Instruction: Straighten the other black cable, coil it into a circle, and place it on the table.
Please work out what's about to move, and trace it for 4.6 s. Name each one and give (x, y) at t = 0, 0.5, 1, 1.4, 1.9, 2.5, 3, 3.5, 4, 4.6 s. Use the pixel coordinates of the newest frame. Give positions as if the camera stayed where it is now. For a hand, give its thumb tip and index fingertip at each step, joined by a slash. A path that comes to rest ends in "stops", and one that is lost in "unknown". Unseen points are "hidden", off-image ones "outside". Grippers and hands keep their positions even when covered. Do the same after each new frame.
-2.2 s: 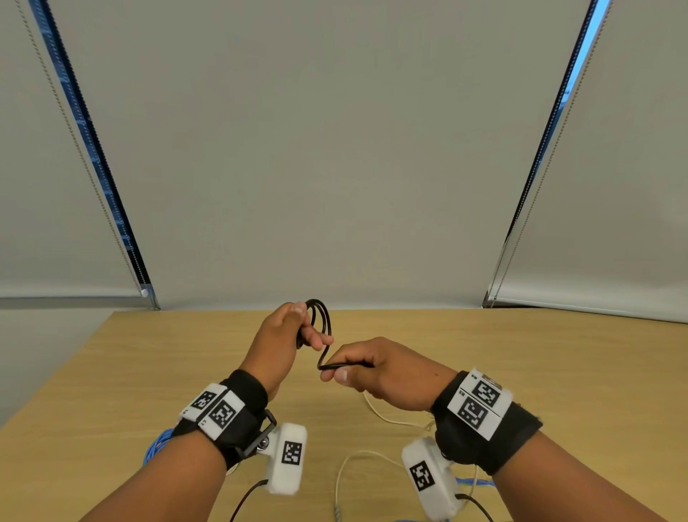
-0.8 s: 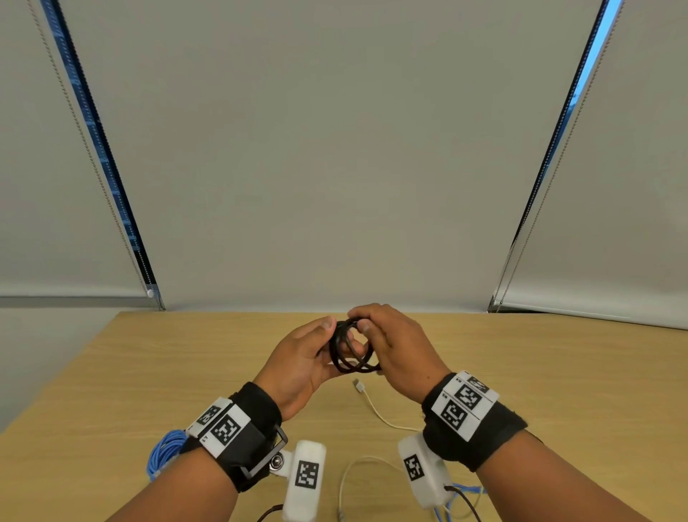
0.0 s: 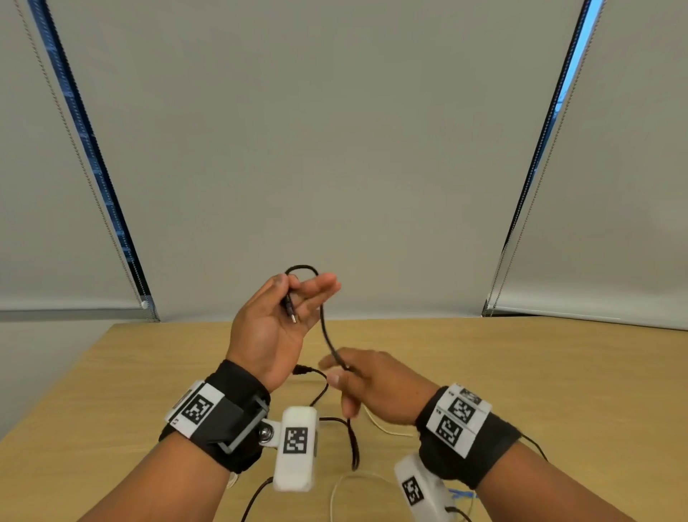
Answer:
black cable: (331, 347) (377, 367) (347, 335) (318, 333) (307, 328) (316, 331) (345, 316) (339, 314) (312, 297) (322, 315)
left hand: (285, 277)/(297, 288) (318, 315)/(336, 347) (307, 281)/(322, 298) (306, 308)/(318, 328) (287, 306)/(287, 337) (309, 270)/(316, 284) (330, 295)/(333, 328) (325, 293)/(317, 319) (289, 277)/(300, 296) (313, 301)/(321, 327)
right hand: (324, 374)/(318, 361) (350, 301)/(355, 309) (337, 344)/(319, 328) (322, 331)/(322, 347) (315, 304)/(310, 313) (320, 366)/(308, 360) (343, 305)/(334, 298) (337, 312)/(338, 319) (342, 326)/(331, 328) (330, 306)/(329, 315)

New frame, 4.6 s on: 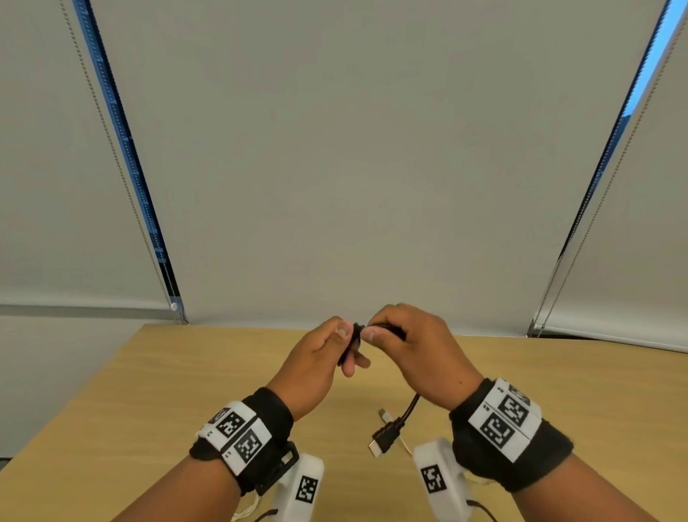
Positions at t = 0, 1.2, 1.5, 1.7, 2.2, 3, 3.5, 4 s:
black cable: (357, 338) (364, 352) (361, 352) (360, 346) (364, 343) (363, 339) (333, 334) (351, 357)
left hand: (347, 321)/(355, 350) (346, 338)/(348, 352) (341, 342)/(340, 355) (338, 336)/(340, 350) (346, 334)/(350, 348) (351, 326)/(356, 339) (310, 322)/(323, 331) (338, 348)/(340, 353)
right hand: (366, 327)/(365, 339) (398, 331)/(388, 331) (414, 318)/(413, 311) (414, 313)/(390, 319) (404, 323)/(396, 329) (396, 328)/(361, 345) (374, 409)/(361, 412) (372, 404)/(357, 402)

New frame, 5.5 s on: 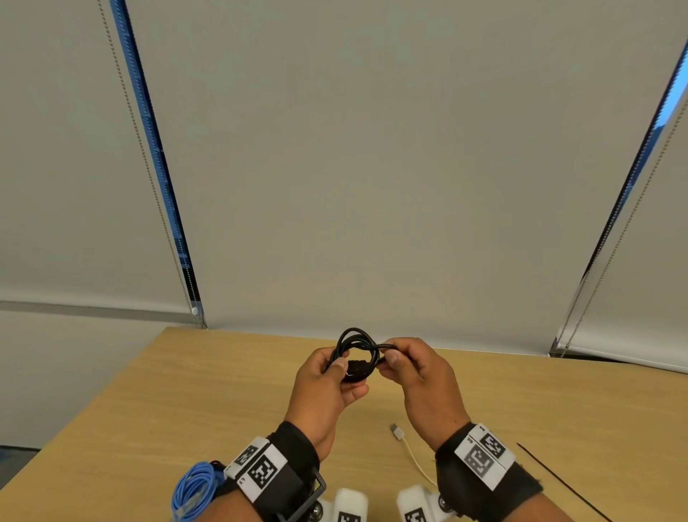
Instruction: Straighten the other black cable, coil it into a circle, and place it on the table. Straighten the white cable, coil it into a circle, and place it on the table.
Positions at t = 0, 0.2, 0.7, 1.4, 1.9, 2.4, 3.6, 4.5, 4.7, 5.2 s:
black cable: (356, 355) (360, 351) (357, 363) (361, 401) (364, 409) (366, 410) (227, 448) (211, 467) (225, 453) (225, 453)
white USB cable: (417, 464) (417, 464) (417, 464) (417, 464) (417, 464) (417, 464) (417, 464) outside outside outside
left hand: (341, 360)/(351, 353) (345, 356)/(353, 349) (344, 354)/(357, 347) (356, 374)/(368, 381) (368, 399)/(372, 368) (371, 401)/(364, 393) (205, 438)/(219, 440) (207, 480)/(215, 463) outside outside
right hand: (391, 352)/(378, 350) (401, 353)/(388, 348) (376, 384)/(356, 376) (366, 363)/(371, 376) (364, 358)/(367, 373) (376, 358)/(378, 380) (318, 465)/(315, 463) outside outside outside

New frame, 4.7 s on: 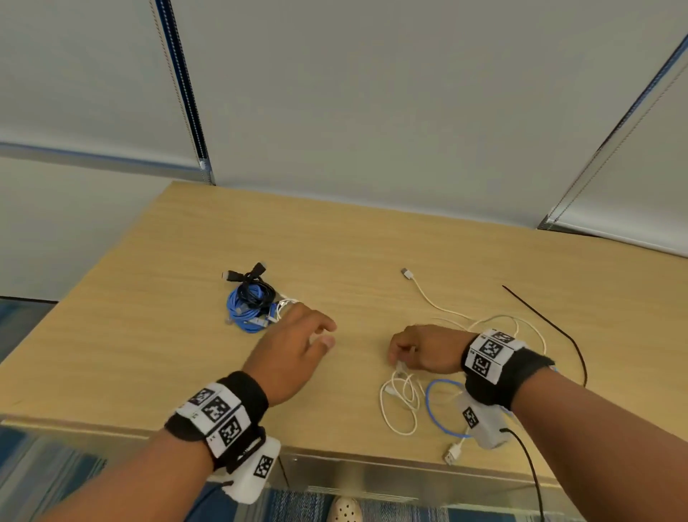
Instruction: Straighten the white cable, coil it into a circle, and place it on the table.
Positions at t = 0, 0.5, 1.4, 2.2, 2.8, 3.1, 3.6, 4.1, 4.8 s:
white USB cable: (462, 317) (479, 319) (457, 245) (454, 290) (424, 284) (433, 285) (442, 227) (477, 225) (427, 235)
left hand: (331, 336)/(335, 328) (368, 331)/(371, 324) (403, 231)/(413, 236) (379, 224)/(387, 236) (374, 201)/(364, 217) (402, 219)/(392, 234) (424, 264)/(412, 276) (458, 272)/(459, 268) (335, 217)/(339, 216)
right hand: (406, 362)/(392, 363) (394, 325)/(374, 328) (426, 271)/(426, 280) (417, 247)/(424, 257) (462, 275)/(453, 278) (425, 284)/(421, 290) (442, 220)/(422, 235) (451, 207)/(411, 230) (536, 215)/(536, 202)

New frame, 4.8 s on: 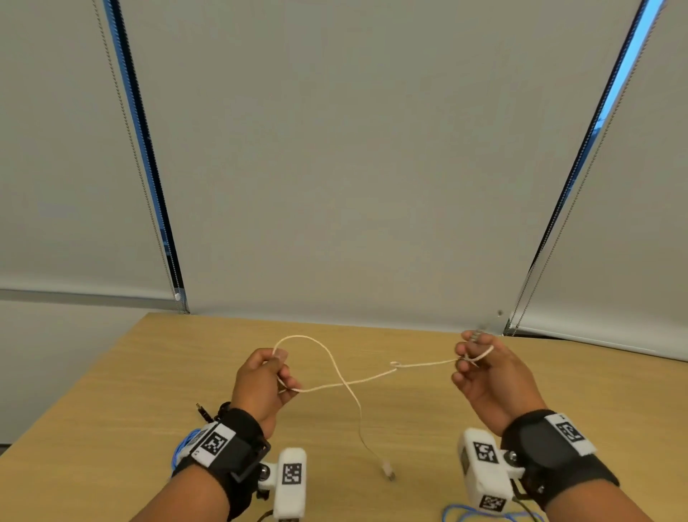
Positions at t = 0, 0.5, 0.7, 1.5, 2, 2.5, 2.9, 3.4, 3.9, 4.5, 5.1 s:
white USB cable: (360, 380) (375, 422) (391, 443) (442, 335) (402, 411) (363, 445) (395, 421) (365, 364) (363, 368) (348, 339) (374, 350)
left hand: (283, 358)/(286, 357) (305, 363)/(328, 352) (345, 369)/(364, 362) (330, 376)/(334, 386) (338, 396)/(343, 412) (325, 340)/(339, 349) (359, 369)/(375, 389) (336, 326)/(344, 348) (352, 361)/(361, 386) (331, 318)/(339, 338) (357, 350)/(369, 377)
right hand: (467, 348)/(463, 336) (448, 386)/(448, 369) (415, 367)/(410, 356) (466, 317)/(459, 309) (397, 367)/(399, 378) (351, 432)/(345, 441) (382, 352)/(383, 362) (379, 369)/(369, 386) (376, 348)/(370, 366) (378, 357)/(376, 372) (383, 330)/(376, 342)

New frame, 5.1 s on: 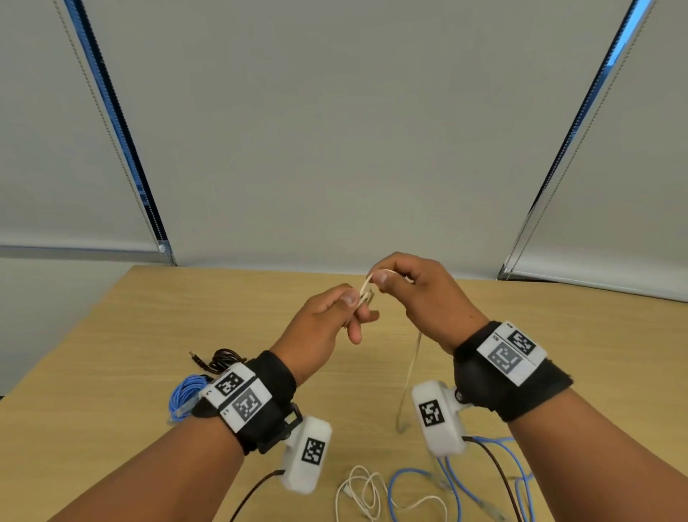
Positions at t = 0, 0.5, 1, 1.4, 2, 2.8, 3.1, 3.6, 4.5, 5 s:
white USB cable: (369, 291) (372, 306) (354, 293) (344, 285) (374, 324) (355, 317) (350, 327) (348, 329) (355, 328) (333, 320)
left hand: (351, 291)/(364, 318) (358, 282)/(363, 311) (335, 269)/(342, 290) (341, 270)/(347, 284) (355, 308)/(364, 328) (339, 304)/(357, 312) (330, 313)/(344, 326) (328, 322)/(339, 332) (343, 316)/(355, 321) (312, 308)/(321, 312)
right hand: (378, 270)/(371, 283) (375, 272)/(370, 289) (382, 290)/(367, 296) (345, 338)/(337, 344) (373, 290)/(372, 306) (359, 326)/(348, 321) (355, 333)/(355, 342) (365, 337)/(367, 342) (350, 340)/(346, 326) (340, 371)/(326, 360)

